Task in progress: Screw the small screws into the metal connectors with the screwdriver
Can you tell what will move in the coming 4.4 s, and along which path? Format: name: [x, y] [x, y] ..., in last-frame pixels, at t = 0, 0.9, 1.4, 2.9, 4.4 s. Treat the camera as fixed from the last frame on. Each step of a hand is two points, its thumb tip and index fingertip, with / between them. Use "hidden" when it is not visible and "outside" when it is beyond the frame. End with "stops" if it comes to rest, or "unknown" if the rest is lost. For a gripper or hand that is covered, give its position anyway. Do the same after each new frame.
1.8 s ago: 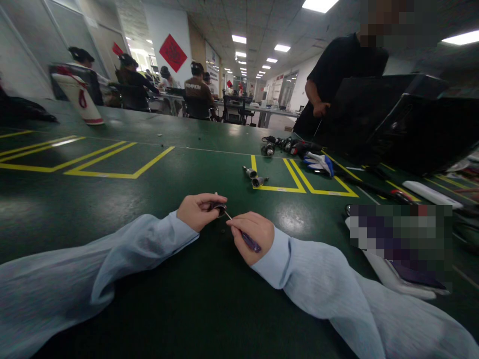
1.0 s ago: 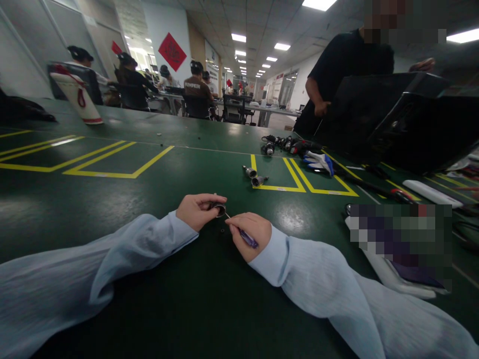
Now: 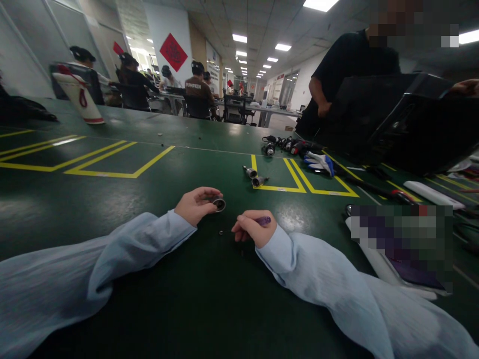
purple-handled screwdriver: [256, 222] [247, 228] [245, 226] [248, 224] [245, 228]
left hand: [220, 207]/[220, 194] [226, 206]/[227, 198] stops
right hand: [238, 216]/[234, 232] [236, 222]/[226, 224] stops

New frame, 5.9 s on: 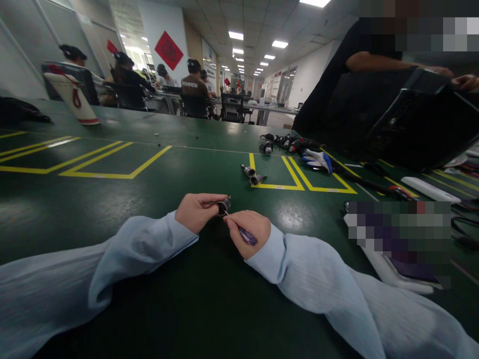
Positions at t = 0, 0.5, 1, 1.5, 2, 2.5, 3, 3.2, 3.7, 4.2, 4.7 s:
purple-handled screwdriver: [242, 230] [248, 226] [262, 221] [257, 222] [252, 224] [254, 223] [250, 228] [255, 222] [274, 224] [271, 227] [271, 229]
round metal connector: [222, 206] [220, 204] [221, 204] [225, 208] [225, 206] [227, 207] [223, 208] [223, 209] [229, 228] [235, 237] [235, 237]
left hand: [223, 208]/[229, 197] [221, 205]/[226, 195] [224, 207]/[227, 195] [229, 215]/[231, 198] [229, 215]/[230, 198] [231, 211]/[229, 197] [227, 206]/[230, 200] [228, 207]/[230, 200] [233, 230]/[231, 216] [242, 240]/[239, 224] [239, 240]/[239, 225]
right hand: [230, 224]/[222, 227] [235, 220]/[226, 224] [248, 213]/[241, 224] [241, 215]/[236, 223] [238, 219]/[232, 227] [242, 216]/[234, 222] [238, 221]/[230, 227] [241, 213]/[236, 222] [262, 211]/[266, 230] [256, 214]/[258, 235] [254, 216]/[260, 238]

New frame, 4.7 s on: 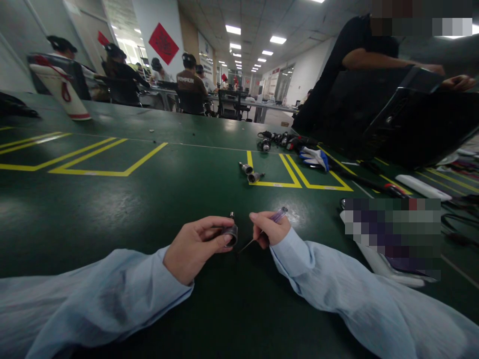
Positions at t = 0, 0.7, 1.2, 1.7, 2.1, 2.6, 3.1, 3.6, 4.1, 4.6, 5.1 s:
purple-handled screwdriver: [266, 227] [268, 222] [276, 222] [274, 224] [270, 226] [268, 228] [276, 222] [270, 230] [262, 223] [271, 220] [259, 236]
round metal connector: [230, 235] [239, 244] [236, 237] [224, 215] stops
left hand: [234, 238]/[234, 223] [244, 245]/[245, 230] [242, 237]/[242, 222] [225, 214]/[227, 206] [227, 215]/[228, 205] [229, 216]/[229, 206] [227, 220]/[230, 203] [230, 220]/[230, 203] [230, 221]/[231, 203] [229, 220]/[229, 202] [229, 217]/[224, 207]
right hand: [250, 213]/[256, 236] [249, 212]/[256, 234] [260, 206]/[267, 226] [257, 207]/[263, 231] [252, 210]/[259, 236] [248, 216]/[257, 242] [262, 203]/[262, 230] [247, 217]/[258, 246] [243, 211]/[250, 236] [256, 205]/[253, 222] [238, 223]/[238, 234]

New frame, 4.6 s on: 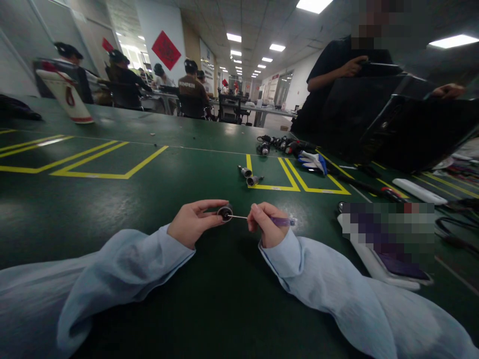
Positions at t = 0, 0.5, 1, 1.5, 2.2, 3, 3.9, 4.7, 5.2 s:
purple-handled screwdriver: [266, 219] [255, 235] [255, 238] [251, 244] [242, 236] [232, 229] [243, 202] [240, 199] [239, 196]
round metal connector: [225, 212] [225, 215] [226, 216] [226, 217] [194, 169] [209, 168] [208, 178] [214, 190] [214, 192]
left hand: [227, 220]/[227, 203] [227, 217]/[223, 208] [227, 216]/[228, 211] [227, 218]/[226, 213] [193, 171]/[195, 167] [209, 169]/[212, 164] [212, 186]/[214, 173] [227, 198]/[221, 196] [225, 198]/[220, 197]
right hand: [252, 206]/[250, 222] [235, 222]/[236, 233] [236, 224]/[236, 234] [232, 230]/[233, 240] [223, 226]/[224, 239] [213, 220]/[214, 234] [235, 197]/[231, 203] [229, 194]/[221, 199] [230, 192]/[225, 195]

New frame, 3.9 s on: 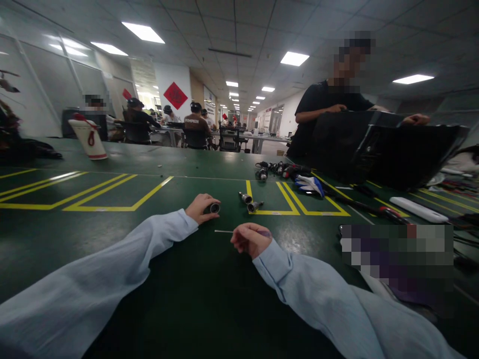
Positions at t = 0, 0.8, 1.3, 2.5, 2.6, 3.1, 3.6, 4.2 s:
round metal connector: [213, 208] [220, 220] [219, 222] [220, 228] stops
left hand: [218, 216]/[219, 203] [232, 227]/[226, 225] [230, 228]/[226, 226] [230, 234]/[226, 231] stops
right hand: [239, 228]/[236, 234] [233, 224]/[226, 230] [235, 222]/[230, 225] [236, 224]/[232, 228] [237, 223]/[232, 228] [240, 225]/[234, 230] [237, 228]/[233, 235] [239, 224]/[236, 230]

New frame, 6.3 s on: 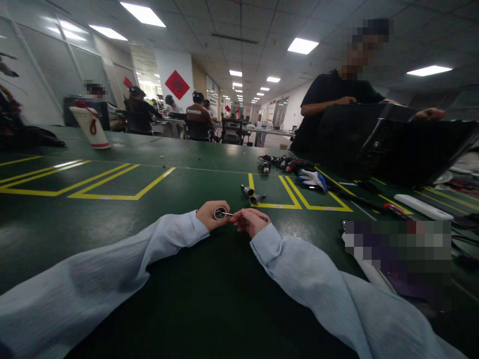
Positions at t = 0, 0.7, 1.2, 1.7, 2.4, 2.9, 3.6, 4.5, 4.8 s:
purple-handled screwdriver: [244, 216] [253, 211] [258, 208] [259, 210] [249, 216] [246, 226] [244, 224] [245, 221] [249, 228]
round metal connector: [219, 212] [227, 194] hidden hidden [236, 192] stops
round metal connector: [248, 191] [248, 191] [249, 190] [250, 182] [215, 219] [217, 225] [218, 226] [217, 224] [218, 228]
left hand: [232, 220]/[227, 217] [232, 196]/[231, 198] [248, 197]/[251, 182] [252, 187]/[251, 180] [227, 227]/[219, 222] [224, 228]/[221, 229] [227, 227]/[222, 228] [228, 229]/[223, 229] [229, 232]/[223, 231]

